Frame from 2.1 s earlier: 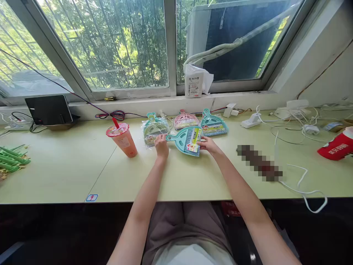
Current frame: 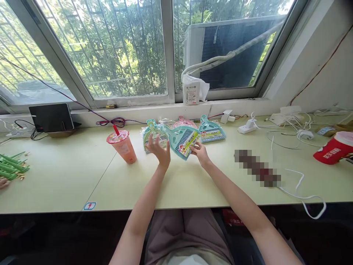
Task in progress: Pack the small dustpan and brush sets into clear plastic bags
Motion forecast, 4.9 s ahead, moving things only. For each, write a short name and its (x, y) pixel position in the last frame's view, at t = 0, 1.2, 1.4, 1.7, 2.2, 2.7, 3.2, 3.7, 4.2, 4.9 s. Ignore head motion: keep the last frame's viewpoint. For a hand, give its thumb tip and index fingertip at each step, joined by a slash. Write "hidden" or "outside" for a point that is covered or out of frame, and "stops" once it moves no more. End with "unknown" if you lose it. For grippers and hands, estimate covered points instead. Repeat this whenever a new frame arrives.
teal dustpan and brush set: (182, 140) (185, 137) (188, 138) (189, 139) (187, 139) (191, 139) (188, 141) (190, 142) (190, 143) (184, 141)
clear plastic bag: (160, 135) (179, 133) (182, 134) (185, 137) (185, 137) (190, 138) (188, 140) (189, 142) (190, 143) (184, 141)
left hand: (168, 141)/(159, 135) (185, 149)/(179, 139) (186, 151)/(181, 141) (187, 151)/(182, 142) (186, 152)/(182, 143) (189, 153)/(194, 150) (188, 149)/(186, 145) (190, 154)/(187, 147) (190, 154)/(188, 145) (184, 151)/(186, 146)
right hand: (189, 146)/(192, 144) (194, 143)/(200, 138) (200, 139)/(203, 137) (200, 139)/(204, 137) (197, 140)/(198, 137) (196, 142)/(198, 139) (194, 145)/(196, 143) (197, 141)/(196, 142) (201, 139)/(196, 142) (191, 145)/(193, 142)

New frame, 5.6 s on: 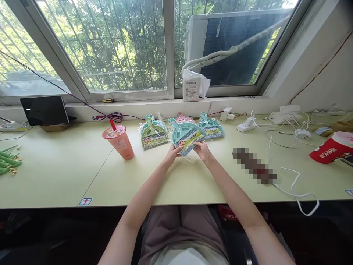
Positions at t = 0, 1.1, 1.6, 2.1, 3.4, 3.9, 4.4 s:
teal dustpan and brush set: (186, 135) (183, 136) (179, 138) (184, 140) (189, 138) (188, 135) (184, 136)
clear plastic bag: (186, 137) (183, 137) (179, 141) (184, 142) (188, 140) (188, 136) (183, 137)
left hand: (184, 146)/(183, 143) (180, 146)/(179, 142) (170, 145)/(172, 141) (180, 151)/(180, 146) (183, 149)/(180, 138) (181, 144)/(182, 141) (175, 143)/(171, 139)
right hand: (193, 143)/(194, 139) (195, 141)/(193, 139) (198, 138)/(197, 139) (202, 136)/(202, 138) (197, 140)/(198, 139) (197, 139)/(197, 139) (192, 142)/(194, 136)

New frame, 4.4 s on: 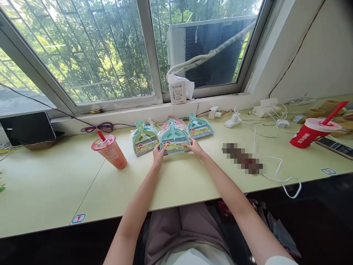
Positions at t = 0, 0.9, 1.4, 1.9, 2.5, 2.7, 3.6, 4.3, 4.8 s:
teal dustpan and brush set: (174, 138) (175, 141) (175, 143) (175, 143) (175, 143) (175, 144) (171, 124) stops
clear plastic bag: (174, 139) (175, 142) (175, 143) (175, 144) (175, 144) (175, 145) (171, 124) stops
left hand: (167, 146)/(163, 142) (168, 148)/(165, 144) (169, 148)/(164, 144) (168, 148)/(165, 144) (169, 148)/(164, 145) (168, 148)/(165, 144) (168, 126)/(163, 124) (167, 124)/(162, 118) (174, 150)/(179, 151)
right hand: (182, 144)/(185, 137) (183, 147)/(186, 138) (183, 147)/(184, 139) (183, 147)/(184, 141) (183, 147)/(184, 140) (183, 147)/(184, 140) (197, 138)/(195, 136) (194, 138)/(191, 137) (209, 127)/(211, 124)

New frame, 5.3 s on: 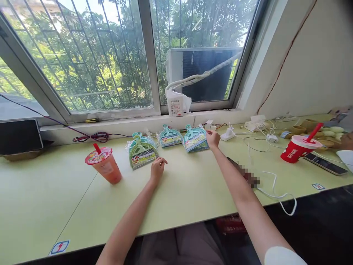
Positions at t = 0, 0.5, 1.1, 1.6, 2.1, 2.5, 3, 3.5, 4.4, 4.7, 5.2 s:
teal dustpan: (195, 138) (173, 155) (170, 155) (166, 150) (170, 152) (171, 153) (181, 146) (182, 147) (178, 152) (177, 152) (172, 156)
small teal brush: (195, 137) (173, 154) (169, 154) (165, 150) (169, 151) (171, 152) (181, 145) (182, 146) (178, 151) (177, 152) (171, 156)
clear plastic bag: (196, 138) (174, 156) (170, 155) (165, 151) (169, 152) (168, 155) (144, 147) (141, 145) (148, 152) (144, 147) (144, 147)
colorful paper label card: (196, 142) (178, 160) (172, 162) (170, 156) (175, 159) (176, 162) (186, 154) (187, 155) (183, 160) (183, 159) (177, 165)
left hand: (163, 162)/(168, 164) (162, 156)/(169, 155) (165, 159)/(163, 156) (160, 158)/(161, 155) (156, 154)/(161, 154) (156, 153)/(160, 152) (138, 151)/(147, 152) (136, 151)/(143, 148) (157, 157)/(167, 165) (147, 153)/(154, 153) (166, 160)/(166, 161)
right hand: (208, 133)/(206, 131) (188, 148)/(187, 147) (176, 160)/(173, 158) (177, 155)/(178, 155) (178, 157)/(181, 155) (177, 159)/(178, 157) (187, 151)/(189, 149) (186, 152)/(189, 151) (183, 155)/(186, 154) (183, 155)/(186, 154) (180, 159)/(180, 155)

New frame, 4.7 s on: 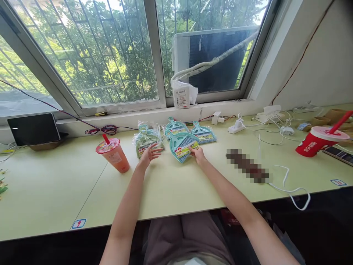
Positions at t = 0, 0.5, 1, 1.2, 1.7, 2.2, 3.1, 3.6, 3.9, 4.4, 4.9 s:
teal dustpan: (182, 145) (176, 149) (177, 151) (180, 154) (183, 158) (184, 157) (179, 157) (179, 158) (178, 157) (177, 156) (184, 160)
small teal brush: (181, 144) (176, 148) (177, 151) (182, 154) (188, 157) (190, 155) (210, 160) (209, 163) (209, 158) (178, 153) (183, 158)
colorful paper label card: (186, 150) (180, 155) (192, 157) (203, 156) stops
left hand: (152, 145)/(158, 146) (170, 152)/(170, 153) (174, 152)/(173, 151) (182, 159)/(179, 153) (183, 156)/(184, 153) (183, 158)/(182, 157) (168, 155)/(169, 156) (169, 153)/(168, 154) (166, 154)/(167, 152) (167, 149)/(167, 148) (176, 154)/(177, 154)
right hand: (187, 148)/(190, 146) (184, 151)/(184, 148) (191, 146)/(189, 143) (180, 151)/(180, 147) (186, 149)/(189, 149) (186, 148)/(189, 148) (205, 153)/(211, 155) (208, 155)/(206, 151) (209, 148)/(209, 147) (183, 144)/(184, 144) (185, 149)/(186, 145)

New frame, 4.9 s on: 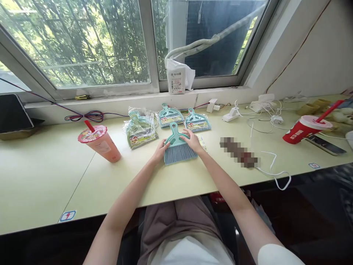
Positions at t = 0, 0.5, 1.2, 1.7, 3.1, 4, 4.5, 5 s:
teal dustpan: (179, 148) (177, 149) (177, 150) (173, 141) (170, 138) (169, 138) (172, 139) (169, 137)
small teal brush: (178, 146) (177, 147) (177, 148) (173, 141) (169, 137) (169, 137) (171, 138) (168, 136)
colorful paper label card: (201, 143) (201, 143) (201, 143) (202, 145) (186, 143) (182, 142) stops
right hand: (180, 137)/(181, 132) (179, 140)/(179, 139) (179, 140)/(179, 139) (196, 140)/(196, 135) (183, 135)/(183, 137) (180, 135)/(182, 136) (181, 136)/(183, 134) (187, 132)/(193, 129)

